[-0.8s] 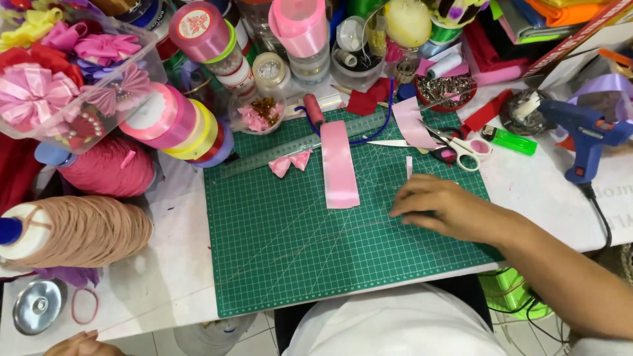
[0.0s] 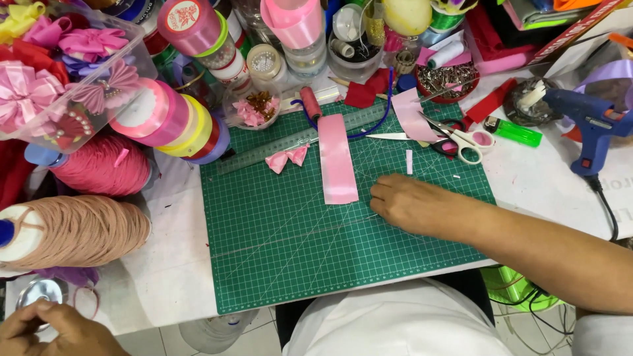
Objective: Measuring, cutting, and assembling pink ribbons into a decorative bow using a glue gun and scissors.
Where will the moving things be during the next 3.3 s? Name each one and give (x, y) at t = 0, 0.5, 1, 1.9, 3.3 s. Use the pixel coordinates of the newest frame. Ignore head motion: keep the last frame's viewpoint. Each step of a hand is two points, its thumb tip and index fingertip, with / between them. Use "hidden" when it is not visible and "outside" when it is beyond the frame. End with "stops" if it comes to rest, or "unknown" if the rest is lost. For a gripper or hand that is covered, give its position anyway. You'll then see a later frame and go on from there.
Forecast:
left hand: (41, 308)/(38, 307) (8, 335)/outside unknown
right hand: (386, 201)/(393, 214) (390, 204)/(392, 214) (400, 205)/(407, 209) (479, 131)/(473, 140) (454, 131)/(440, 137)

